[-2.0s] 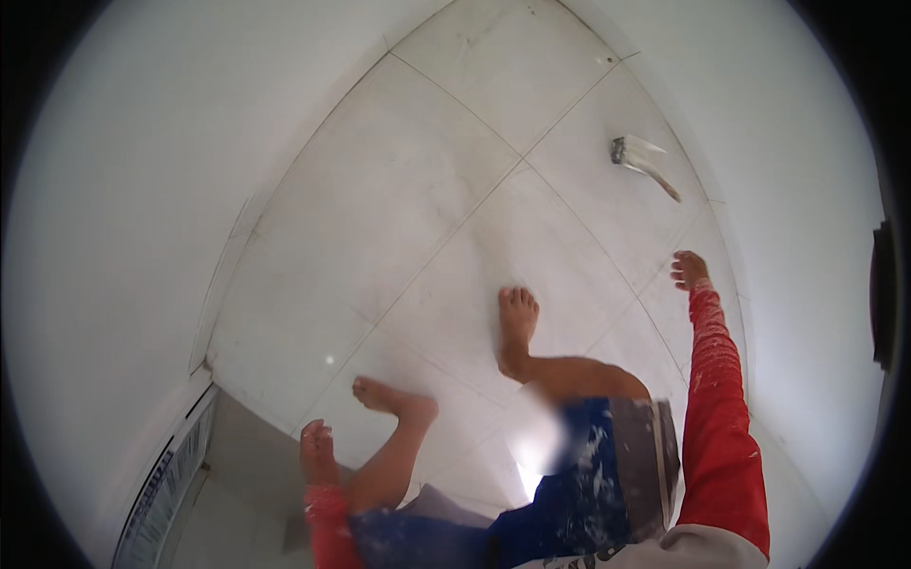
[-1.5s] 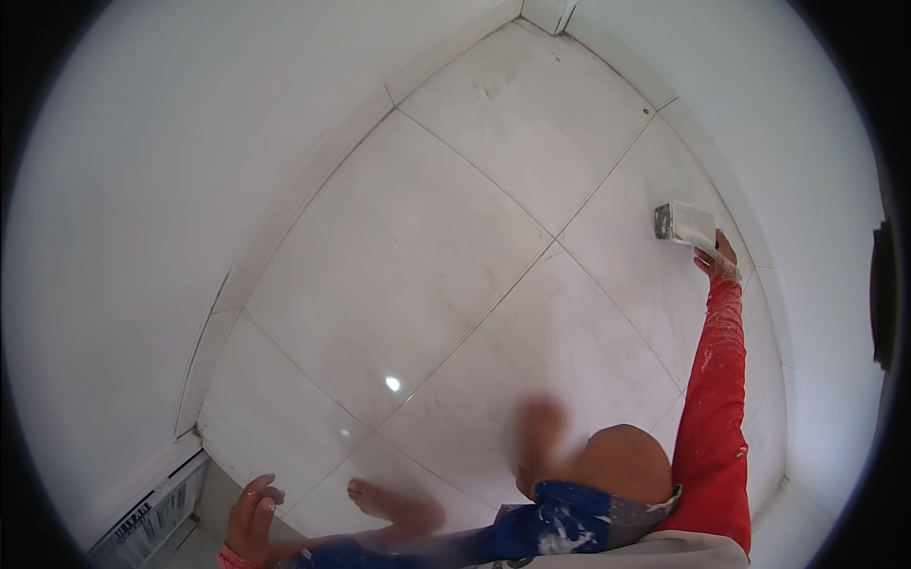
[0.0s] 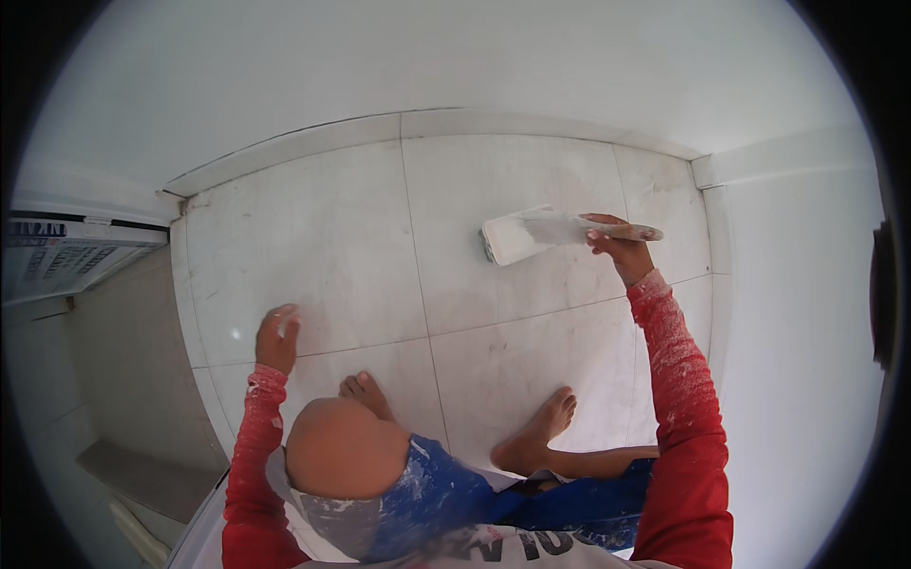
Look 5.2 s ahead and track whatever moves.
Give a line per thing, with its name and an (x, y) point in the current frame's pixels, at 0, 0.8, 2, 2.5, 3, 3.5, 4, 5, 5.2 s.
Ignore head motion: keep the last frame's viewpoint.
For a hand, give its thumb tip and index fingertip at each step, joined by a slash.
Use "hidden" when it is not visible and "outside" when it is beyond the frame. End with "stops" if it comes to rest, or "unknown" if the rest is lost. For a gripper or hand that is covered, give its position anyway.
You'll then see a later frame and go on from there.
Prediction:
wide white paintbrush: (584, 229) (387, 188) (317, 172) (388, 149) (371, 148) (469, 132) (484, 137) (296, 161) (351, 152)
left hand: (295, 318)/(292, 307) (207, 328)/(193, 324) (208, 324)/(196, 320) stops
right hand: (588, 233)/(584, 219) (459, 190)/(446, 167) (317, 168)/(333, 165) (408, 141)/(418, 145) (374, 143)/(383, 145) (491, 131)/(494, 138) (511, 134)/(507, 139) (305, 149)/(313, 150) (387, 140)/(392, 140)

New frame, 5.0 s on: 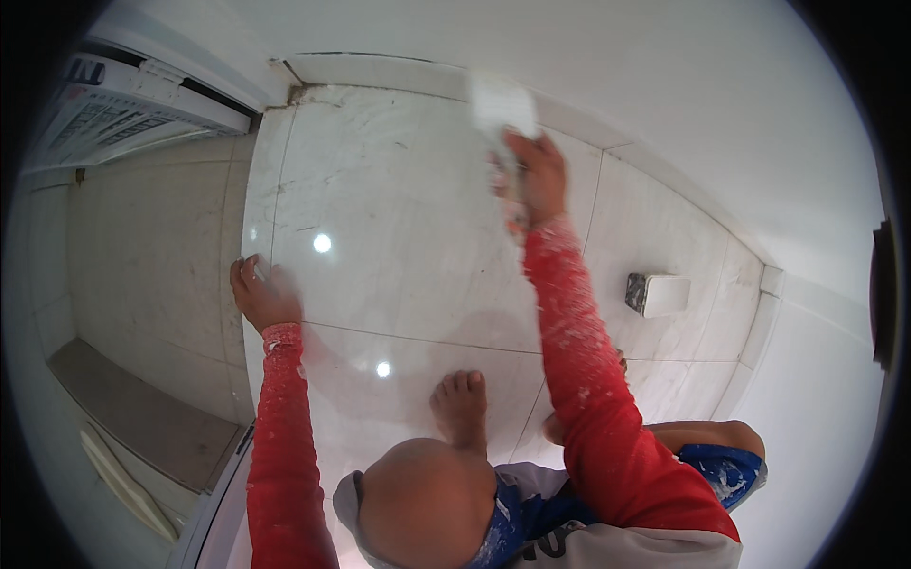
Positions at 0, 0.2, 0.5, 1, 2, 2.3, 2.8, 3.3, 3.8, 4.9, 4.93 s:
wide white paintbrush: (505, 142) (603, 190) (443, 117) (346, 104) (290, 107) (287, 108) (308, 121) (309, 90) (306, 100) (317, 127) (313, 126)
right hand: (512, 128)/(508, 128) (605, 174)/(601, 172) (443, 97)/(453, 96) (339, 95)/(348, 98) (287, 92)/(294, 91) (280, 98)/(291, 95) (295, 122)/(313, 112) (303, 91)/(323, 91) (299, 100)/(319, 95) (307, 127)/(313, 118) (301, 126)/(306, 118)

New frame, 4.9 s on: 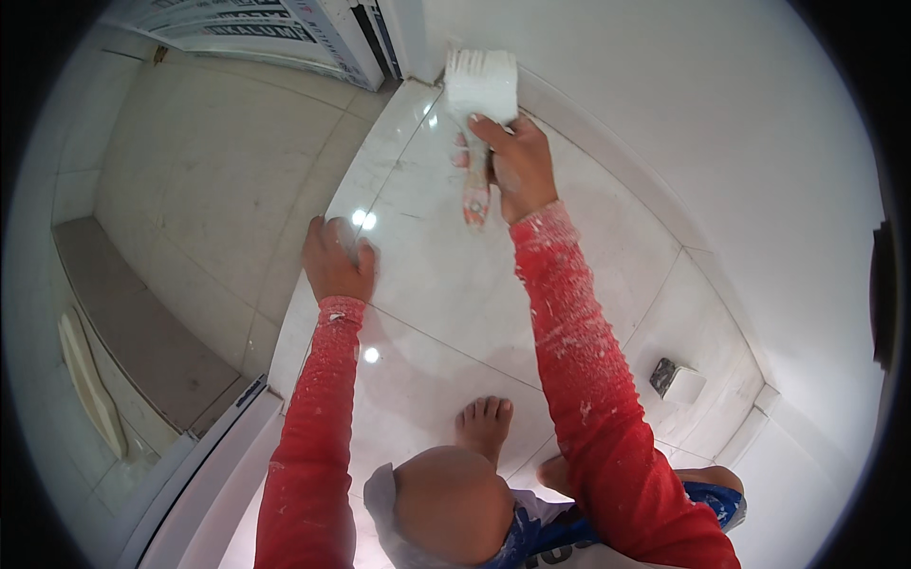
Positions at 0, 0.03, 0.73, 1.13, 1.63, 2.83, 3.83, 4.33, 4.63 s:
wide white paintbrush: (478, 122) (474, 119) (615, 206) (606, 190) (437, 90) (715, 313) (454, 107) (463, 70) (452, 99)
right hand: (474, 118)/(473, 111) (467, 114)/(466, 108) (620, 204)/(612, 201) (611, 183)/(607, 176) (438, 75)/(436, 77) (720, 310)/(711, 303) (456, 92)/(452, 91) (470, 58)/(454, 55) (459, 76)/(443, 77)

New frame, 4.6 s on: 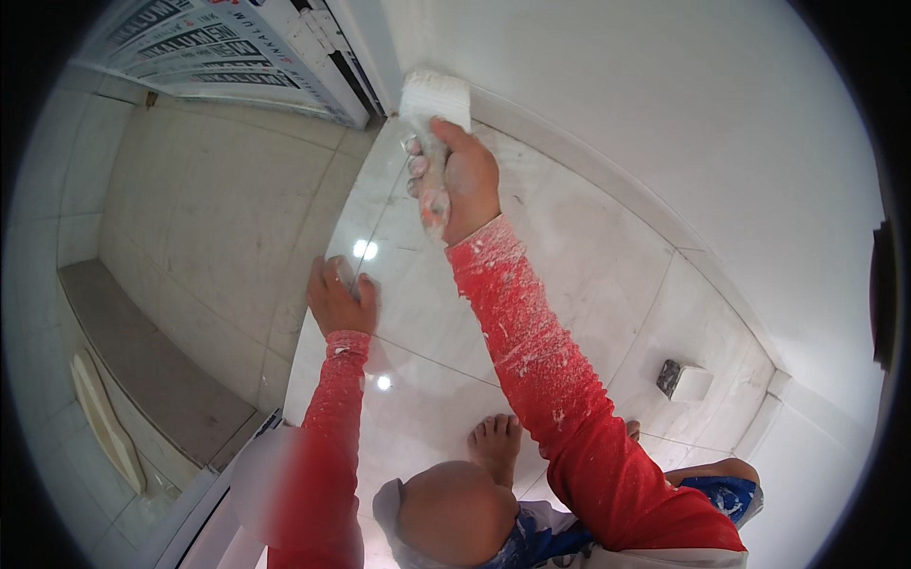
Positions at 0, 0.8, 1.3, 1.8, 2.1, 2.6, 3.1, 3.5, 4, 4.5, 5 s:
wide white paintbrush: (434, 139) (684, 285) (418, 139) (661, 269) (635, 242) (522, 151) (728, 328) (690, 290) (698, 306) (654, 252) (658, 260)
left hand: (360, 276)/(335, 257) (358, 272)/(336, 255) (360, 274)/(336, 256) (358, 271)/(336, 255) (358, 271)/(336, 255) (349, 272)/(330, 254) (337, 264)/(316, 248) (336, 264)/(315, 246) (335, 262)/(313, 245) (409, 285)/(389, 264) (434, 299)/(412, 272)
right hand: (438, 115)/(424, 118) (693, 280)/(682, 275) (414, 132)/(429, 124) (656, 263)/(663, 260) (618, 234)/(642, 237) (515, 177)/(532, 159) (723, 326)/(727, 321) (693, 285)/(684, 284) (697, 305)/(693, 305) (642, 256)/(662, 253) (646, 274)/(661, 260)

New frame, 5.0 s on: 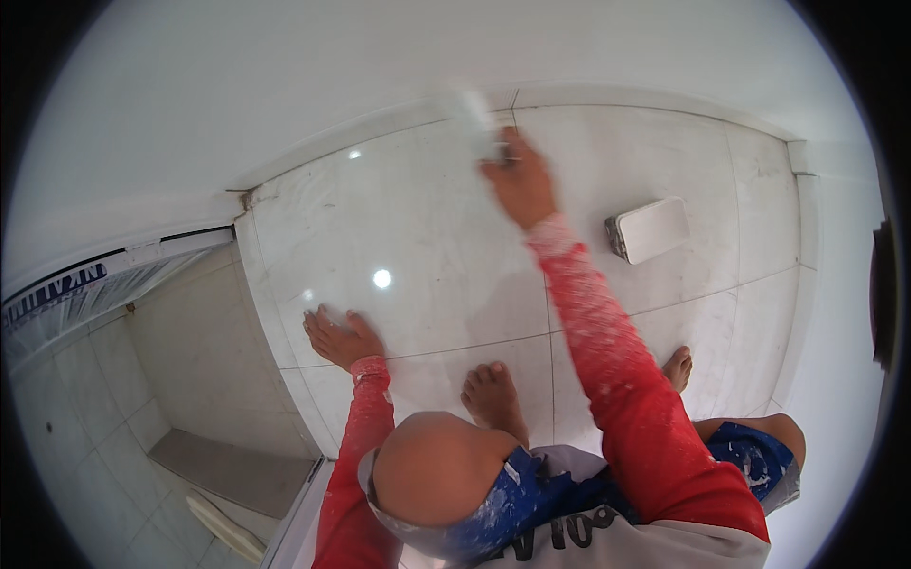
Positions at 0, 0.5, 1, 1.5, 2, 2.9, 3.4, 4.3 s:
wide white paintbrush: (488, 139) (414, 161) (364, 149) (750, 149) (685, 145) (765, 160) (771, 165) (813, 181)
left hand: (347, 313)/(317, 306) (358, 321)/(324, 313) (356, 326)/(326, 316) (342, 330)/(320, 316) (398, 432)/(380, 406) (385, 423)/(365, 400) (406, 408)/(388, 385) (724, 293)/(736, 252)
right hand: (483, 164)/(496, 135) (386, 192)/(427, 155) (397, 181)/(387, 148) (749, 170)/(750, 146) (687, 169)/(686, 142) (759, 164)/(753, 161) (776, 175)/(763, 157) (816, 182)/(808, 178)

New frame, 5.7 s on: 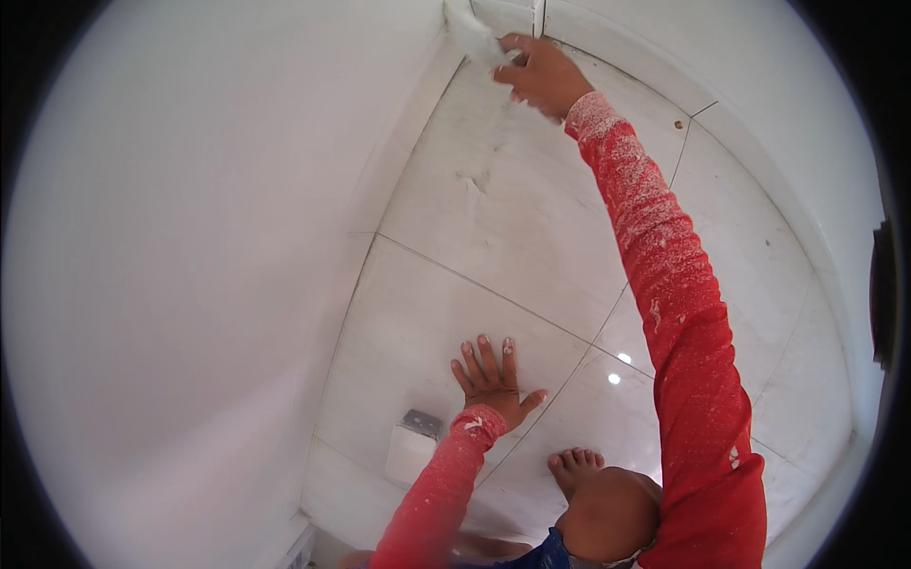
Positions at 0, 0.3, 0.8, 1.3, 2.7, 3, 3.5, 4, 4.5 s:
wide white paintbrush: (487, 51) (514, 227) (571, 388) (382, 477) outside outside outside outside outside
small rectangular paint container: (413, 448) (413, 448) (413, 448) (410, 454) outside stops
left hand: (544, 395)/(504, 341) (551, 385)/(509, 333) (506, 466)/(465, 459) (437, 466)/(382, 455) outside (668, 552)/(665, 555) (660, 537)/(666, 547) (666, 530)/(662, 547) (672, 534)/(674, 540)
right hand: (499, 78)/(505, 58) (537, 256)/(520, 215) (576, 396)/(570, 380) (369, 480)/(366, 461) outside outside outside outside outside

